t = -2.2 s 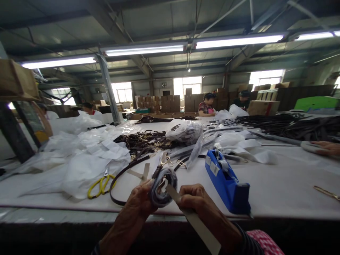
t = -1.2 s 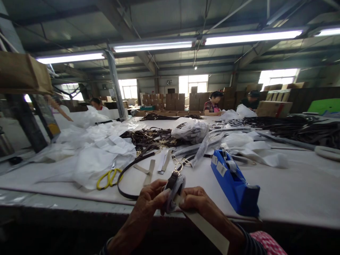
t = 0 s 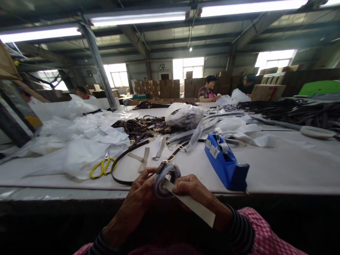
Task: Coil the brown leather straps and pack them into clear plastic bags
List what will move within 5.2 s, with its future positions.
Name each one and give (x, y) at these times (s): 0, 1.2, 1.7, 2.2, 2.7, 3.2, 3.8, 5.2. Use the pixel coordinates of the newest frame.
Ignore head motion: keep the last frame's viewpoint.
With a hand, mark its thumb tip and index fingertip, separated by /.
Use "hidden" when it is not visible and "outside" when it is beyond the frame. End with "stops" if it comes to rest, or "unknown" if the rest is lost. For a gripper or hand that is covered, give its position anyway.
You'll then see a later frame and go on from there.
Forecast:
coiled brown strap in clear plastic sleeve: (167, 181) (165, 181) (168, 182) (175, 178) (182, 177) (184, 182) (181, 178) (183, 162)
beige paper strip: (189, 202) (185, 209) (175, 207) (185, 201) (190, 200) (182, 178) (186, 197) (182, 183)
left hand: (160, 175)/(161, 170) (163, 179)/(160, 175) (164, 185)/(159, 173) (172, 187)/(172, 179) (179, 188)/(179, 182) (183, 205)/(190, 195) (179, 183)/(179, 174) (183, 176)/(182, 175)
right hand: (174, 190)/(178, 194) (170, 188)/(171, 196) (166, 188)/(160, 184) (172, 181)/(167, 183) (178, 181)/(174, 179) (183, 184)/(181, 188) (179, 181)/(173, 178) (184, 171)/(183, 175)

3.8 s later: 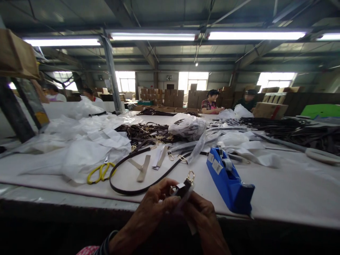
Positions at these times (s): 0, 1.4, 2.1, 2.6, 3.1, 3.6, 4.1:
coiled brown strap in clear plastic sleeve: (183, 193) (184, 175) (186, 179) (185, 178) (185, 176) stops
beige paper strip: (188, 216) (183, 199) (183, 198) (183, 197) hidden hidden hidden
left hand: (182, 199)/(180, 188) (184, 191)/(183, 189) (183, 190)/(181, 189) (180, 186)/(180, 183) (180, 183)/(178, 181) (179, 182)/(179, 180) (179, 185)/(182, 186)
right hand: (182, 196)/(175, 192) (185, 185)/(184, 189) (193, 203)/(186, 197) (183, 203)/(180, 203) (189, 198)/(180, 199) (180, 203)/(183, 205) (187, 192)/(183, 199)

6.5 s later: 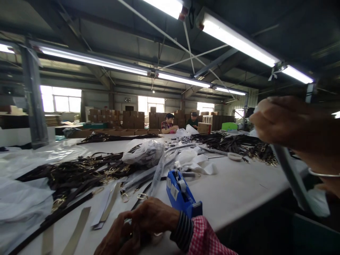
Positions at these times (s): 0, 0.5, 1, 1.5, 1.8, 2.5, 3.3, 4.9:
coiled brown strap in clear plastic sleeve: (136, 221) (131, 223) (137, 219) (132, 223) (133, 226) (138, 215) (143, 216) (136, 247)
beige paper strip: hidden hidden hidden (135, 220) (136, 223) (140, 225) (141, 220) (136, 247)
right hand: (135, 231)/(134, 231) (137, 235)/(137, 237) (139, 233)/(139, 242) (141, 231)/(131, 220) (141, 234)/(129, 224) (190, 200)/(194, 209) (198, 226)/(207, 240) unknown

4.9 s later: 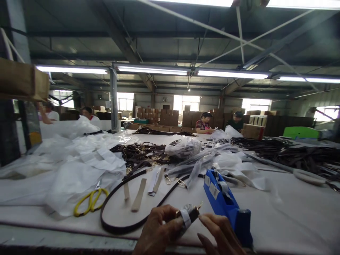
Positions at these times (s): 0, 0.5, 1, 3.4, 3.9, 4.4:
coiled brown strap in clear plastic sleeve: (186, 217) (199, 154) (207, 115) hidden hidden hidden
brown strap in long clear plastic sleeve: (195, 171) (195, 171) (195, 171) hidden hidden outside

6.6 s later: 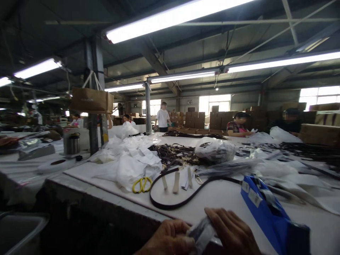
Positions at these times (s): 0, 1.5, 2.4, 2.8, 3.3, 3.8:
brown strap in long clear plastic sleeve: (201, 234) (205, 214) (192, 173) (187, 172) (197, 191) (199, 188)
left hand: (196, 239)/(192, 243) (197, 216)/(189, 225) (191, 161)/(194, 166) (190, 166)/(190, 170) (197, 192)/(192, 206) (199, 171)/(202, 179)

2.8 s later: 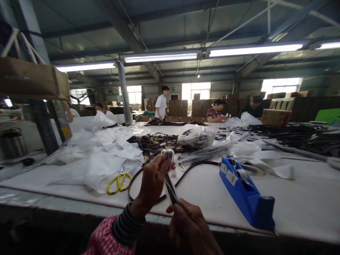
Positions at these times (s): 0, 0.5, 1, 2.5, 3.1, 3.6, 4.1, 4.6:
brown strap in long clear plastic sleeve: (169, 166) (180, 186) (181, 184) (179, 168) (171, 192) (156, 249) (175, 205) (194, 189)
left hand: (172, 160)/(172, 163) (180, 187)/(174, 203) (181, 165)/(185, 174) (181, 171)/(183, 174) (169, 202)/(167, 201) (161, 227)/(146, 254) (178, 181)/(181, 199) (193, 204)/(198, 182)
right hand: (174, 202)/(168, 214) (183, 178)/(184, 173) (183, 194)/(182, 183) (184, 208)/(175, 217) (189, 210)/(188, 234) outside/(176, 234) (186, 212)/(177, 216) (189, 198)/(187, 201)

